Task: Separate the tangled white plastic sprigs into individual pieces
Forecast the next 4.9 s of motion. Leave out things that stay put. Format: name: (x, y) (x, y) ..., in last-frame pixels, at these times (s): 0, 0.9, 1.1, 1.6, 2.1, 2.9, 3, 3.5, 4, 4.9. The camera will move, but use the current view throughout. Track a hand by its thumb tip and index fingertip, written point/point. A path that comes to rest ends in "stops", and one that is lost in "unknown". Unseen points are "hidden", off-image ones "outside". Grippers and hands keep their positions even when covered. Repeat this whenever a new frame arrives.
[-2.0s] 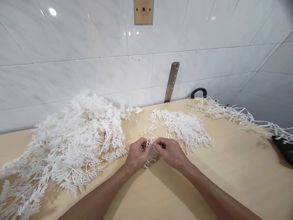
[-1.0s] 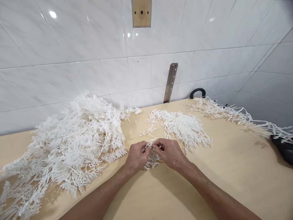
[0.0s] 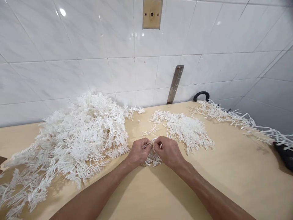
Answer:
left hand: (152, 145)/(151, 150) (154, 145)/(153, 150) (154, 144)/(153, 150) (154, 144)/(151, 150) (153, 143)/(149, 149) (155, 140)/(151, 146) (155, 141)/(152, 145) (155, 141)/(153, 144) (155, 140)/(156, 143) (155, 141)/(153, 144)
right hand: (158, 143)/(156, 146) (155, 146)/(155, 150) (157, 147)/(155, 150) (156, 148)/(156, 153) (154, 149)/(155, 152) (165, 136)/(162, 137) (157, 142)/(155, 144) (155, 146)/(155, 148) (154, 146)/(155, 148) (157, 139)/(157, 147)

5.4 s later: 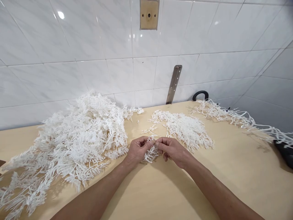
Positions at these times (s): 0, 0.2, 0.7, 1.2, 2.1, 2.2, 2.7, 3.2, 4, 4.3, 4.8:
left hand: (155, 141)/(154, 143) (154, 141)/(153, 143) (153, 142)/(150, 146) (154, 142)/(151, 149) (152, 138)/(150, 146) (151, 138)/(150, 145) (154, 142)/(151, 141) (157, 145)/(152, 148) (159, 147)/(153, 154) (158, 144)/(152, 153) (156, 142)/(153, 148)
right hand: (154, 144)/(156, 148) (155, 142)/(156, 147) (156, 145)/(154, 149) (168, 134)/(168, 137) (151, 148)/(152, 151) (151, 148)/(154, 151) (156, 140)/(159, 149) (156, 138)/(163, 149) (156, 139)/(163, 148) (158, 139)/(159, 141) (158, 144)/(154, 144)

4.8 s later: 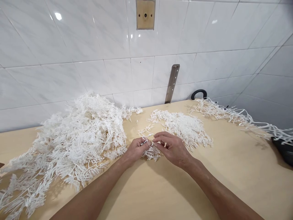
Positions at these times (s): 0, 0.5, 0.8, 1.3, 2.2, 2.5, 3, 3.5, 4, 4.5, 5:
right hand: (156, 143)/(153, 143) (157, 142)/(154, 141) (157, 142)/(153, 140) (155, 142)/(152, 146) (156, 143)/(153, 144) (157, 143)/(153, 144) (155, 142)/(154, 145) (184, 125)/(184, 123) (155, 143)/(152, 143) (155, 144)/(153, 145) (157, 144)/(155, 146)

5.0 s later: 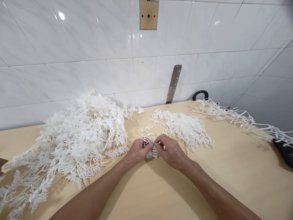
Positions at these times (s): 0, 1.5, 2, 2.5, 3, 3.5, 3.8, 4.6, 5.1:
white plastic sprig cluster: (152, 150) (150, 149) (152, 146) (151, 146) (150, 147) (150, 148) (150, 148) (149, 143) (151, 145)
left hand: (156, 144)/(153, 150) (154, 142)/(151, 150) (153, 140)/(150, 146) (153, 139)/(149, 147) (153, 138)/(148, 148) (152, 137)/(147, 147) (153, 138)/(148, 148) (149, 137)/(146, 145) (151, 135)/(149, 145)
right hand: (158, 144)/(156, 146) (156, 147)/(154, 149) (174, 130)/(173, 132) (160, 139)/(157, 139) (156, 144)/(152, 144) (156, 143)/(152, 143) (155, 142)/(154, 145) (157, 146)/(157, 149) (180, 126)/(180, 126)

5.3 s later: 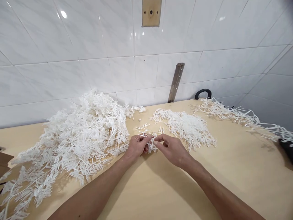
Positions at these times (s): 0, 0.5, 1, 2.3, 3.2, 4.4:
white plastic sprig cluster: (152, 144) (152, 143) (154, 141) (153, 134) (151, 137) (149, 136)
left hand: (153, 135)/(150, 146) (151, 133)/(150, 142) (150, 136)/(150, 137) (153, 144)/(162, 146) (154, 139)/(148, 145) (154, 139)/(148, 148)
right hand: (156, 142)/(156, 143) (158, 142)/(158, 145) (159, 142)/(161, 146) (155, 146)/(158, 148) (155, 140)/(155, 146) (153, 138)/(153, 144)

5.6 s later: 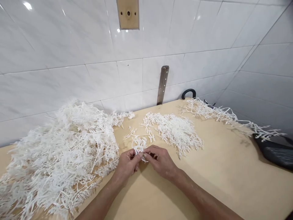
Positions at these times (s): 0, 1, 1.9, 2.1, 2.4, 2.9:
white plastic sprig cluster: (140, 147) (138, 152) (134, 152) stops
left hand: (144, 152)/(139, 161) (139, 160)/(136, 167) (138, 155)/(135, 165) (138, 156)/(135, 165) (138, 157)/(132, 168) (138, 157)/(133, 166)
right hand: (146, 154)/(143, 156) (144, 164)/(143, 168) (143, 157)/(142, 158) (141, 161)/(140, 161) (142, 161)/(140, 164) (143, 164)/(143, 166)

